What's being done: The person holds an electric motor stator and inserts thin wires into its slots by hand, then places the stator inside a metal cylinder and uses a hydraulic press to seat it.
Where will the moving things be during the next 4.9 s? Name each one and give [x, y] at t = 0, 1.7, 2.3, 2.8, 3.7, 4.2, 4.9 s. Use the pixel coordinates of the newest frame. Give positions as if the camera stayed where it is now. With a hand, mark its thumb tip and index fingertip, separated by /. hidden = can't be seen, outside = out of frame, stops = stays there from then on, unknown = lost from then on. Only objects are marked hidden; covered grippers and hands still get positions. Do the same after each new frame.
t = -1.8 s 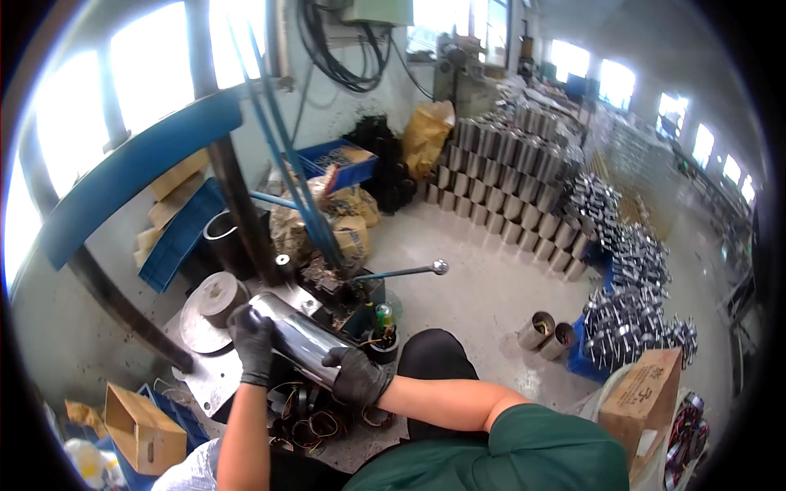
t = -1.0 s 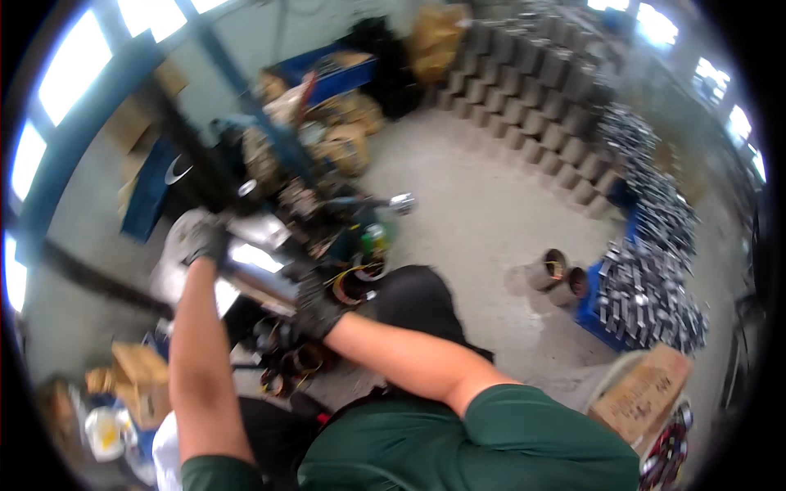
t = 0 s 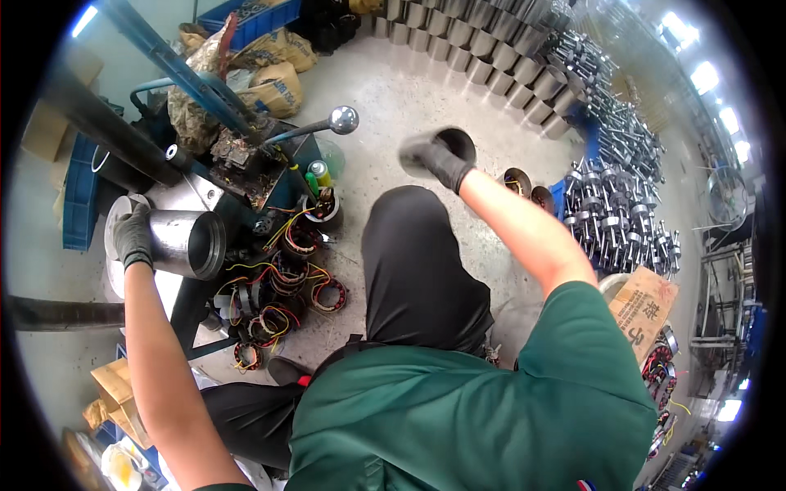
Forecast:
shiny steel cylinder housing: [442, 150] [507, 178] [486, 167] [486, 167] hidden hidden hidden
dull grey metal press sleeve: [182, 242] [181, 246] [199, 233] [194, 226] [117, 174] [117, 160] [93, 219]
left hand: [144, 200]/[136, 216] [148, 194]/[150, 203] [142, 209]/[137, 206] [169, 248]/[179, 244] [120, 218]/[127, 203] [92, 301]/[104, 293] [106, 302]/[117, 290]
right hand: [409, 149]/[405, 156] [497, 176]/[500, 170] [295, 203]/[289, 191] [175, 239]/[177, 243] [118, 196]/[110, 200] [76, 168]/[64, 182] [317, 300]/[309, 296]

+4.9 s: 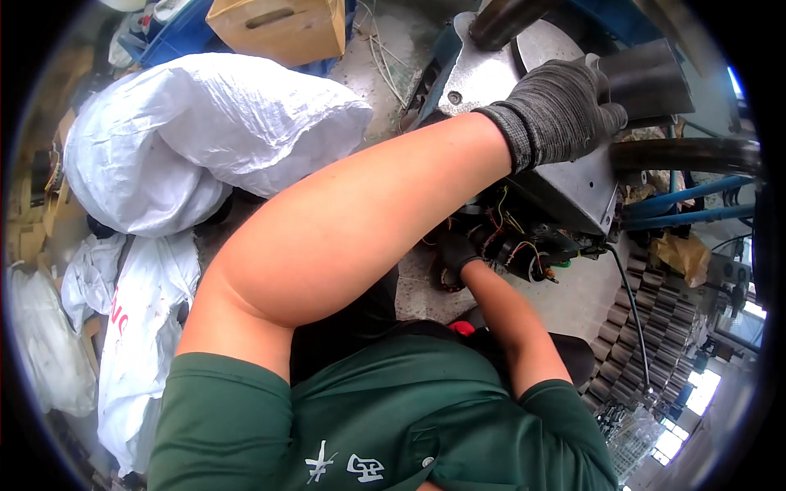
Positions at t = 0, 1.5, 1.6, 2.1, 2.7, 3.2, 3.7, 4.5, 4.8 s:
motor stator with copper coils and coloured leads: hidden [609, 210] [606, 215] [593, 223] [588, 224] [587, 192] [593, 217] [605, 199] [616, 197]
left hand: [620, 114]/[591, 100] [595, 142]/[593, 175] [590, 152]/[593, 185] [576, 171]/[588, 197] [567, 177]/[583, 209] [568, 137]/[587, 166] [576, 166]/[594, 193] [594, 138]/[598, 168] [607, 142]/[597, 166]
right hand: [436, 252]/[437, 240] [643, 260]/[629, 219] [638, 257]/[630, 219] [632, 245]/[616, 224] [611, 243]/[614, 228] [625, 235]/[610, 212] [612, 248]/[613, 241] [621, 240]/[611, 236] [575, 256]/[578, 243]

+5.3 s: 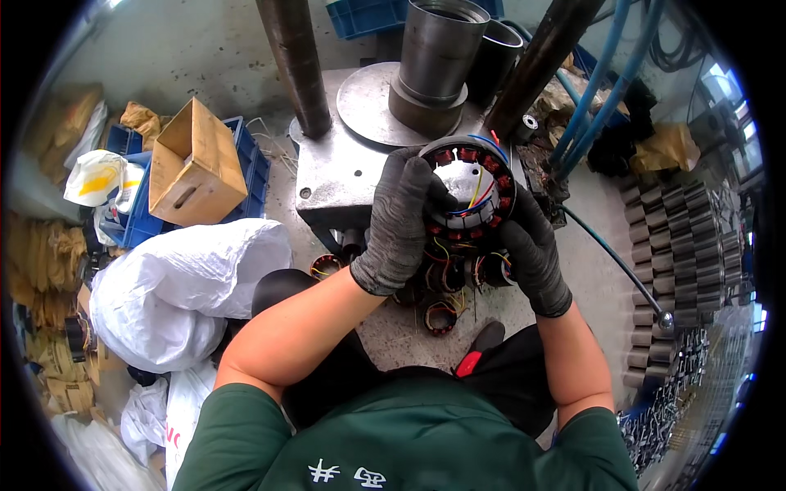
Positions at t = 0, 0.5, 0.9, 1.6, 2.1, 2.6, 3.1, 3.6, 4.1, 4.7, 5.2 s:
motor stator with copper coils and coloured leads: [467, 188] [473, 189] [475, 180] [473, 161] [452, 159] [438, 156] [425, 153] [441, 190] [456, 207] [456, 210] [464, 216]
thin metal rod tool: hidden hidden hidden hidden hidden hidden hidden [556, 163] [542, 222] [523, 231] [534, 229]
left hand: [410, 158]/[441, 180] [407, 148]/[445, 149] [402, 135]/[448, 142] [479, 212]/[444, 140] [439, 185]/[424, 142] [425, 171]/[420, 137] [414, 172]/[410, 149] [432, 208]/[429, 164] [442, 221]/[443, 178] [448, 225]/[444, 186] [446, 231]/[451, 191]
right hand: [504, 220]/[499, 178] [510, 208]/[496, 178] [514, 204]/[496, 174] [498, 202]/[485, 171] [513, 172]/[516, 150] [517, 168]/[525, 158] [534, 173]/[525, 160] [585, 193]/[570, 171] [550, 229]/[536, 217] [514, 223]/[514, 210] [524, 227]/[519, 217]

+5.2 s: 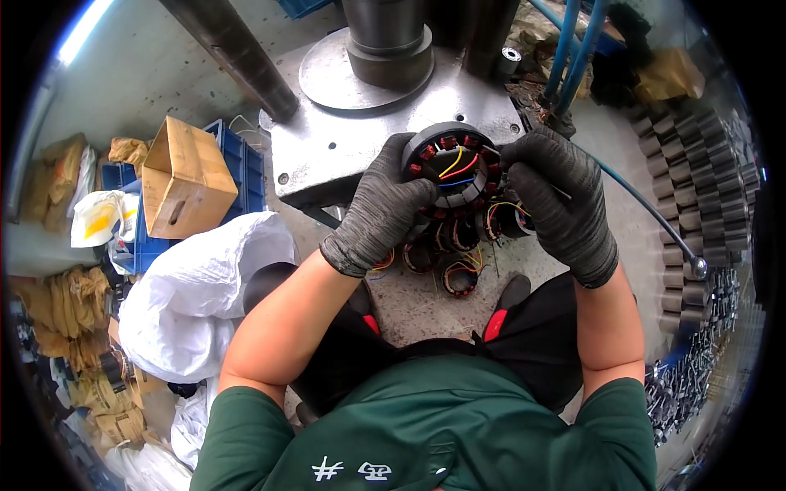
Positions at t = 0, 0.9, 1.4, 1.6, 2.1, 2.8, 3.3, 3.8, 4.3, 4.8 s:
motor stator with copper coils and coloured leads: [451, 169] [430, 142] [400, 115] [400, 114] [413, 110] [383, 109] [391, 111] [405, 117] [409, 121] [430, 137]
thin metal rod tool: [528, 172] [538, 166] [503, 183] [498, 181] [477, 183] [481, 197] [517, 171] [523, 161] [519, 162] [560, 135]
left hand: [432, 189]/[432, 144] [416, 165]/[411, 131] [397, 139]/[407, 122] [399, 141]/[408, 122] [419, 149]/[389, 112] [392, 139]/[404, 114] [393, 141]/[406, 113] [407, 151]/[416, 121] [419, 153]/[407, 112] [418, 166]/[409, 120]
right hand: [516, 171]/[508, 160] [538, 177]/[519, 152] [502, 190]/[492, 177] [493, 189]/[484, 176] [473, 189]/[460, 173] [485, 208]/[469, 182] [515, 184]/[502, 168] [527, 167]/[511, 154] [515, 166]/[500, 155] [586, 130]/[560, 119]

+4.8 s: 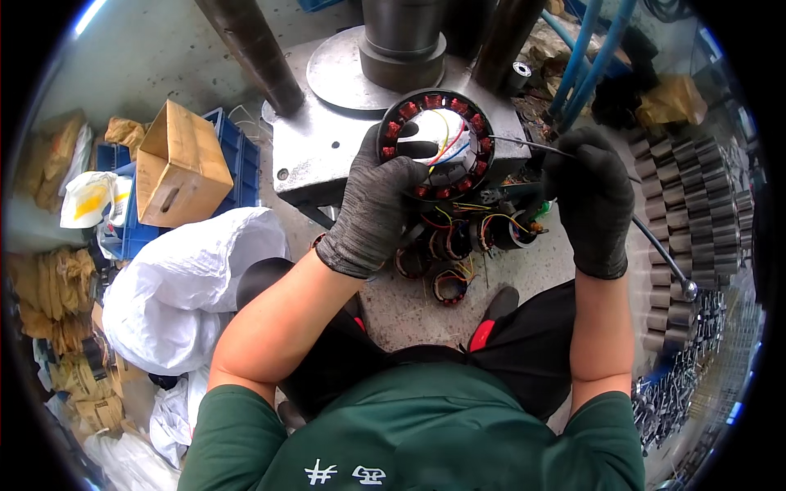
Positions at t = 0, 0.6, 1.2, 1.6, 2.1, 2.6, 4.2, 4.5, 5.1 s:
motor stator with copper coils and coloured leads: [436, 145] [440, 151] [440, 154] [440, 156] [439, 160] [435, 162] [450, 143] [459, 148] [436, 140]
thin metal rod tool: [565, 153] [559, 161] [556, 162] [555, 162] [517, 166] [552, 180] [524, 176] [540, 171] [527, 130]
left hand: [422, 173]/[415, 126] [423, 177]/[421, 127] [421, 178]/[424, 128] [423, 176]/[430, 126] [425, 173]/[445, 138] [416, 177]/[424, 140] [437, 159]/[441, 132] [426, 118]/[455, 126] [423, 160]/[416, 124]
right hand: [591, 150]/[567, 137] [576, 156]/[553, 145] [571, 154]/[551, 145] [569, 153]/[549, 145] [552, 160]/[528, 158] [556, 176]/[540, 170] [490, 163]/[477, 148] [502, 156]/[484, 150] [542, 137]/[515, 124]

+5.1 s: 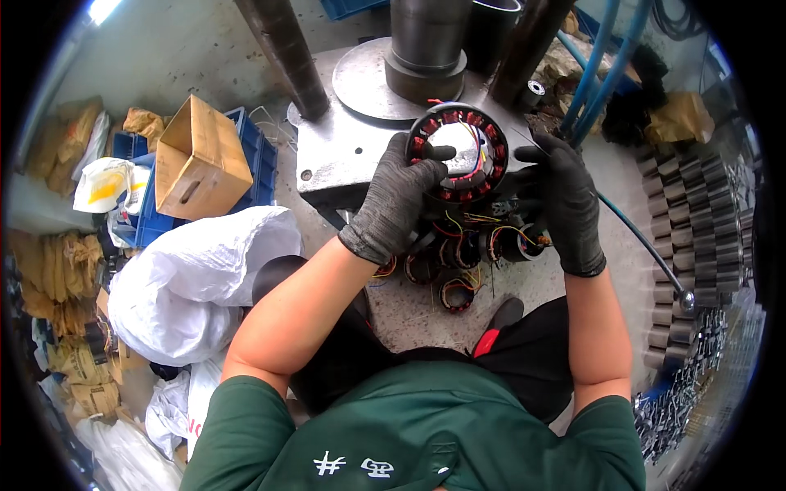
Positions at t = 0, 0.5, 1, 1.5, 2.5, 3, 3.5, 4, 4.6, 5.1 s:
motor stator with copper coils and coloured leads: [457, 152] [431, 125] [419, 116] [412, 116] [425, 118] [423, 116] [421, 125] [436, 127] [518, 171] [509, 190]
thin metal rod tool: [540, 147] [533, 132] [539, 134] [505, 182] [474, 181] [497, 188] [527, 122] hidden hidden hidden
left hand: [444, 170]/[438, 136] [423, 147]/[416, 120] [412, 142]/[403, 121] [406, 142]/[406, 120] [419, 138]/[396, 122] [415, 143]/[391, 121] [413, 157]/[409, 127] [424, 156]/[418, 128] [491, 222]/[461, 131] [500, 240]/[521, 169]
right hand: [554, 154]/[530, 141] [540, 146]/[537, 137] [565, 168]/[555, 147] [527, 217]/[518, 198] [487, 208]/[479, 195] [514, 211]/[509, 201] [531, 143]/[530, 132] [498, 154]/[515, 127] [583, 159]/[510, 132] [578, 164]/[502, 150]

